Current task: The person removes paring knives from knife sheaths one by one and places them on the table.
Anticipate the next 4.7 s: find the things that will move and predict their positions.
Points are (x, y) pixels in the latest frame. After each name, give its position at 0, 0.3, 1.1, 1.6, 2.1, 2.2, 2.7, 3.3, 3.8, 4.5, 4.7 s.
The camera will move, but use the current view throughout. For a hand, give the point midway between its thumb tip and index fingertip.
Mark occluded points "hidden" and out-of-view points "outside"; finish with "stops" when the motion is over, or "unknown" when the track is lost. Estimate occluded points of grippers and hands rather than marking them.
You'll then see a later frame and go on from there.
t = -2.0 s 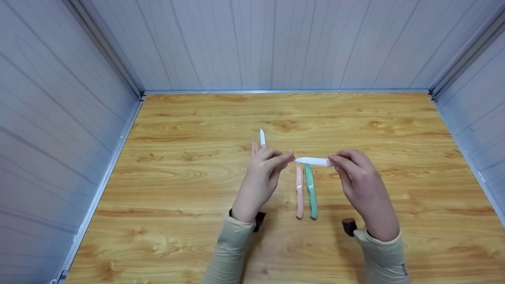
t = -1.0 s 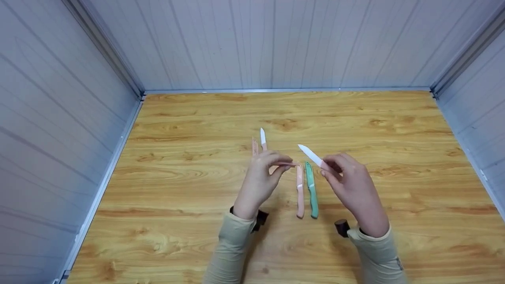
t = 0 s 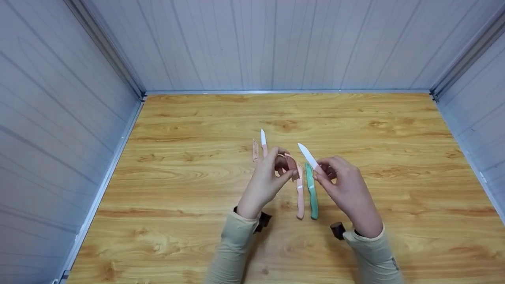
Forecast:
pink paring knife with white blade: (319, 170) (318, 169) (314, 167) (314, 168) (306, 168) (304, 167) (295, 161) (291, 151) stops
pink knife sheath: (292, 166) (294, 167) (295, 168) (288, 172) (282, 168) (280, 166) (276, 156) (276, 151) stops
left hand: (291, 163) (294, 162) (294, 162) (287, 165) (279, 163) (277, 161) (274, 151) (273, 145) stops
right hand: (311, 169) (312, 170) (309, 166) (309, 165) (300, 165) (297, 163) (290, 158) (285, 147) stops

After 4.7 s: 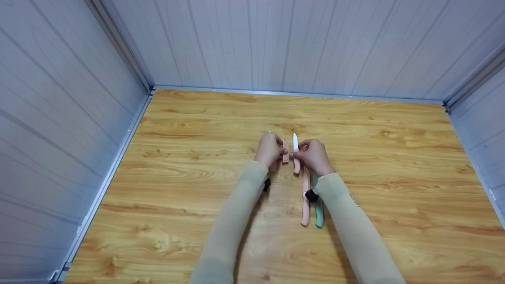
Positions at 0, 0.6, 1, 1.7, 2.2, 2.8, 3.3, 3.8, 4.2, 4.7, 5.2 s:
left hand: (283, 147) (282, 147) (282, 147) (281, 147) (281, 147) (280, 147) (281, 145) (284, 144) (289, 150) (289, 154) (290, 156)
right hand: (291, 150) (290, 149) (290, 151) (290, 151) (291, 151) (290, 151) (292, 149) (294, 144) (293, 147) (290, 157) (293, 165)

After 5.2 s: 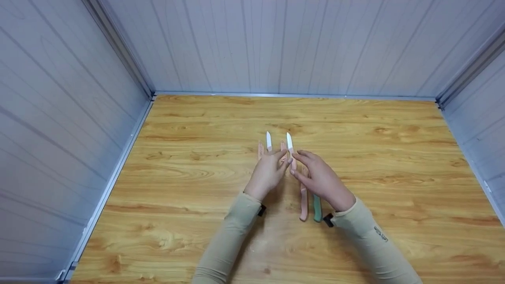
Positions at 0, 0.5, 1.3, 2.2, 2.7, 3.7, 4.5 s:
left hand: (287, 153) (289, 158) (291, 163) (300, 171) (305, 175) (305, 180) (303, 179)
right hand: (290, 161) (293, 177) (293, 194) (292, 210) (292, 212) (296, 212) (296, 209)

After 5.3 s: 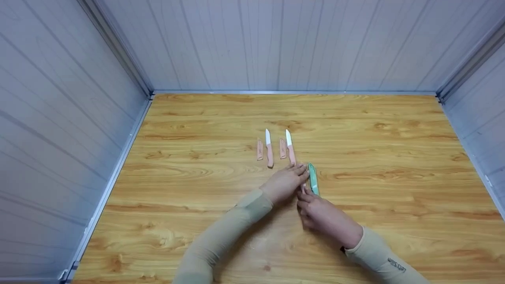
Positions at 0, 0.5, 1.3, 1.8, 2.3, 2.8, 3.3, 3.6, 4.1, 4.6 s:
pink paring knife with white blade: (303, 190) (304, 188) (308, 182) (309, 178) (308, 176) (308, 175) (311, 176) (313, 177) (315, 176) (316, 171)
left hand: (303, 176) (304, 176) (305, 172) (305, 168) (300, 163) (299, 164) (302, 165) (303, 167) stops
right hand: (299, 208) (299, 208) (300, 199) (304, 197) (310, 194) (316, 191) (318, 186) (318, 182) (324, 178) (323, 172)

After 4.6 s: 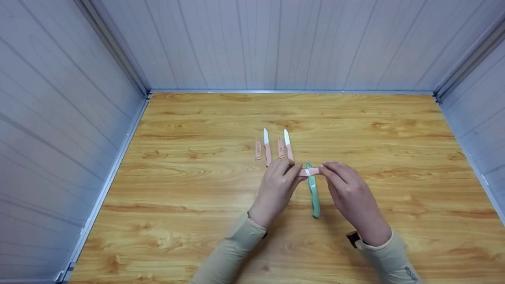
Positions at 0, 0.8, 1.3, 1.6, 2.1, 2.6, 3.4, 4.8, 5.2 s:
right hand: (321, 172) (317, 162) (312, 161) (311, 161) (311, 162) (313, 164) (312, 165) stops

